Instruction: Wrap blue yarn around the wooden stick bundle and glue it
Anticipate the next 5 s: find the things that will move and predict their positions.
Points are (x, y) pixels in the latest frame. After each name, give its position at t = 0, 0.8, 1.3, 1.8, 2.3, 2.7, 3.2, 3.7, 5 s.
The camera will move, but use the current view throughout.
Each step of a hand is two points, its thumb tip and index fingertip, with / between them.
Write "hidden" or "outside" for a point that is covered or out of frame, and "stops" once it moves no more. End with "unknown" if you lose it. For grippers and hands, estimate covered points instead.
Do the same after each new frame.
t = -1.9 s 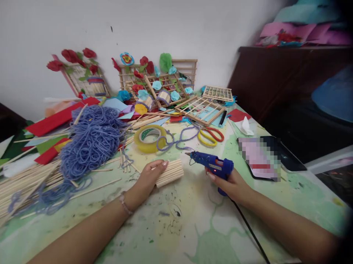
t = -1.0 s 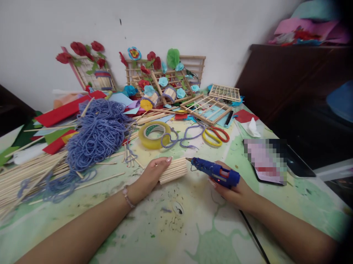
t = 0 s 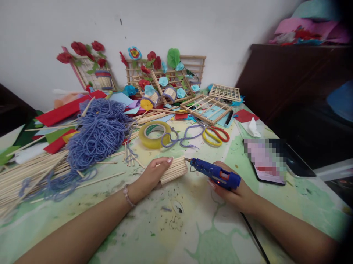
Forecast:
left hand: (174, 158)/(171, 163) (174, 160)/(174, 169) (175, 160)/(175, 169) (174, 160)/(173, 170) stops
right hand: (211, 180)/(213, 181) (211, 182)/(213, 182) (211, 183)/(212, 181) (211, 184)/(212, 183) (212, 186)/(216, 189) (211, 185)/(213, 185) (211, 185)/(212, 184) (212, 184)/(214, 184) (213, 184)/(215, 186)

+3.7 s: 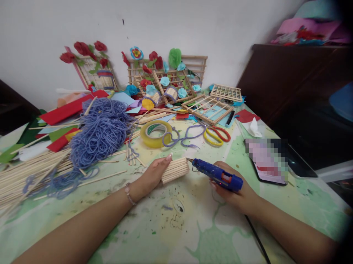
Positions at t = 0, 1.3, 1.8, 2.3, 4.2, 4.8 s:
blue hot glue gun: (218, 174) (219, 174) (221, 166) (223, 160) stops

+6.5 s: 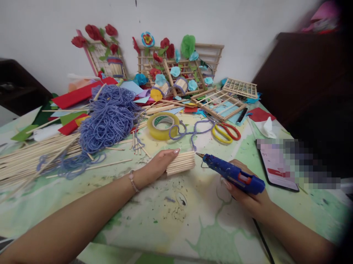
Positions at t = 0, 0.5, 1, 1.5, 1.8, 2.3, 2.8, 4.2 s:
right hand: (225, 182)/(227, 184) (219, 179)/(229, 185) (216, 177)/(224, 182) (218, 178)/(224, 182) (221, 180)/(229, 185) (218, 179)/(222, 181) stops

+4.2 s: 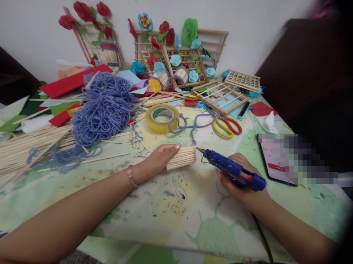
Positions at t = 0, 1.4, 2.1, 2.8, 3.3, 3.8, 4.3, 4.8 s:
blue hot glue gun: (233, 169) (232, 170) (233, 169) (293, 143) (275, 146) (266, 136) (260, 129) (281, 145)
right hand: (220, 173)/(225, 176) (218, 171)/(228, 182) (218, 169)/(226, 176) (259, 139)/(260, 142) (250, 142)/(252, 145) unknown

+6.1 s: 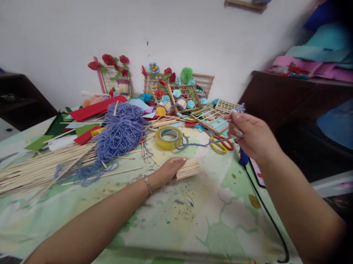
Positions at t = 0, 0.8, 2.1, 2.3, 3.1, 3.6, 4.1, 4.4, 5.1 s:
wooden stick bundle: (187, 169) (188, 168) (195, 168) (194, 169) (197, 166) (196, 168) stops
blue yarn strand: (212, 142) hidden (214, 169) (209, 163) (206, 167) (206, 167) (202, 173) (201, 171) (205, 165)
left hand: (188, 158)/(187, 168) (187, 157)/(181, 167) (192, 164)/(187, 156) (194, 167)/(188, 153) (199, 174)/(198, 173) (195, 170)/(194, 172) (194, 171)/(193, 174) (195, 167)/(195, 167) (194, 168)/(189, 167)

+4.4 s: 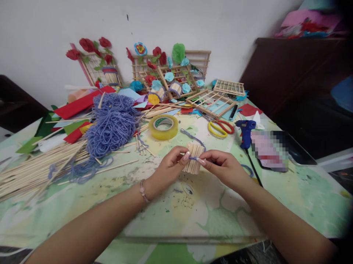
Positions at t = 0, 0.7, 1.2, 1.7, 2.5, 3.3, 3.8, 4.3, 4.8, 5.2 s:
wooden stick bundle: (193, 158) (192, 158) (192, 158) (192, 163) (194, 165) stops
blue yarn strand: (197, 159) (201, 152) (206, 162) (194, 171) (195, 155) (196, 153) (196, 153) (197, 153) (202, 161) (201, 161)
left hand: (190, 156)/(191, 156) (190, 157)/(185, 156) (192, 155)/(186, 146) (197, 162)/(199, 156) (195, 162)/(198, 164) (197, 164)/(197, 169) (197, 163)/(197, 168) (197, 163)/(197, 170) (197, 164)/(195, 171) (196, 163)/(194, 171)
right hand: (199, 161)/(198, 162) (206, 156)/(206, 155) (214, 163)/(210, 160) (197, 171)/(198, 169) (201, 158)/(204, 154) (200, 158)/(202, 151) (202, 155)/(202, 154) (201, 154)/(205, 153) (206, 151)/(204, 146) (203, 156)/(198, 149)

